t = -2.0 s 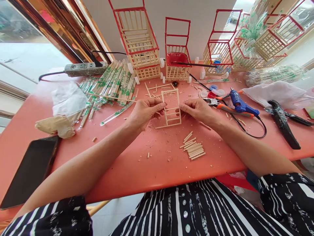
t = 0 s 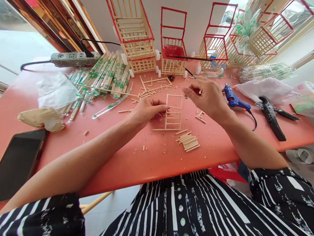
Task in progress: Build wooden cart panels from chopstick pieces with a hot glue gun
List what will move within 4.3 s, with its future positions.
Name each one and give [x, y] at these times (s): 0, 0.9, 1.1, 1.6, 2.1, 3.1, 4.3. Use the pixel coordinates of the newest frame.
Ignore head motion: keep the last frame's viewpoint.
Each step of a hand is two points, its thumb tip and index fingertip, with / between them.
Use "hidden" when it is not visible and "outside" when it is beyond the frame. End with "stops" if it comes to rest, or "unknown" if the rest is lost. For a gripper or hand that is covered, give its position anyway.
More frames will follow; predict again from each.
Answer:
left hand: [173, 107]/[168, 109] [172, 104]/[166, 107] [173, 104]/[166, 108] [173, 106]/[167, 110] [175, 115]/[168, 110] [177, 113]/[166, 110] [173, 100]/[166, 105]
right hand: [181, 89]/[186, 98] [175, 108]/[181, 108] [172, 108]/[178, 108] [172, 110]/[178, 109] [172, 109]/[179, 109] [171, 112]/[179, 109] [172, 106]/[181, 106]

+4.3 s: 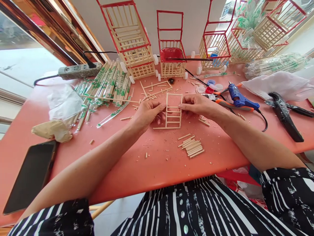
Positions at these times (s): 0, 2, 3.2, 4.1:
short wooden chopstick piece: [174, 107] hidden [177, 91] [178, 94]
blue hot glue gun: [238, 98] [237, 97] [274, 49] [221, 89]
left hand: [174, 104]/[167, 110] [178, 101]/[172, 104] [184, 90]/[179, 95] [188, 98]/[178, 99]
right hand: [172, 110]/[182, 110] [247, 99]/[239, 96] [245, 69]/[238, 76] [204, 103]/[212, 111]

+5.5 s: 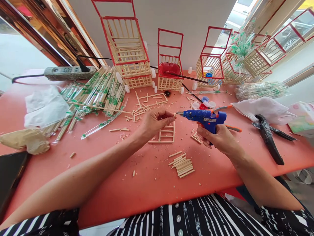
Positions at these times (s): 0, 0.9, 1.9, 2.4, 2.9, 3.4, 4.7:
short wooden chopstick piece: [174, 116] [174, 116] [176, 117] [173, 115] [174, 115] [174, 114] [169, 110]
left hand: [178, 120]/[175, 119] [180, 120]/[176, 120] [180, 121]/[177, 121] [180, 119]/[174, 118] [177, 117]/[174, 117] [174, 116]/[176, 116] [175, 108]/[169, 110]

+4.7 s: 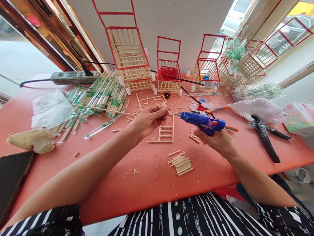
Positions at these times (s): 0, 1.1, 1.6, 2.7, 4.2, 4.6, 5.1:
blue hot glue gun: [205, 123] [202, 123] [200, 123] [200, 123] [199, 125] [202, 123] [212, 118]
right hand: [190, 130]/[200, 132] [189, 130]/[201, 133] [188, 131]/[196, 132] [188, 131]/[192, 130] [188, 133]/[195, 133] [188, 130]/[193, 130] [201, 123]/[207, 121]

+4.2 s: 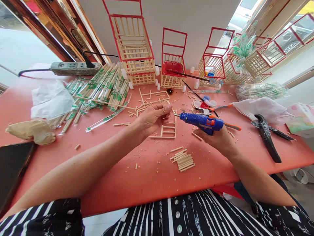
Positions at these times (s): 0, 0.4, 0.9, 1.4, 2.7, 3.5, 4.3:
short wooden chopstick piece: [171, 108] [171, 107] [170, 105] [175, 107] [180, 117] [184, 121] [193, 121]
blue hot glue gun: [204, 122] [206, 120] [218, 115] [228, 114] [229, 117] stops
left hand: [179, 104]/[169, 112] [178, 105]/[168, 111] [176, 101]/[167, 108] [182, 108]/[171, 114] [189, 119]/[179, 121] [189, 128]/[177, 127] [182, 123]/[178, 122]
right hand: [191, 130]/[198, 130] [192, 127]/[197, 127] [205, 120]/[211, 118] [223, 124]/[231, 117] [178, 119]/[182, 119] [180, 124]/[183, 125] [190, 122]/[192, 124]

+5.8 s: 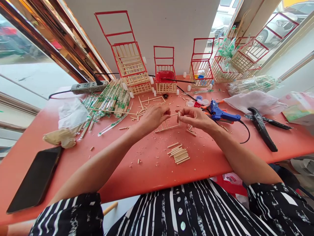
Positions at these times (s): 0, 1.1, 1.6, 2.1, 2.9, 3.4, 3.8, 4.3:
left hand: [168, 116]/[169, 117] [163, 123]/[158, 116] [161, 116]/[160, 120] [162, 117]/[162, 122] [163, 118]/[163, 121] stops
right hand: [177, 119]/[181, 121] [175, 117]/[179, 118] [175, 118]/[178, 120] [175, 121]/[176, 121] [174, 122]/[175, 122] stops

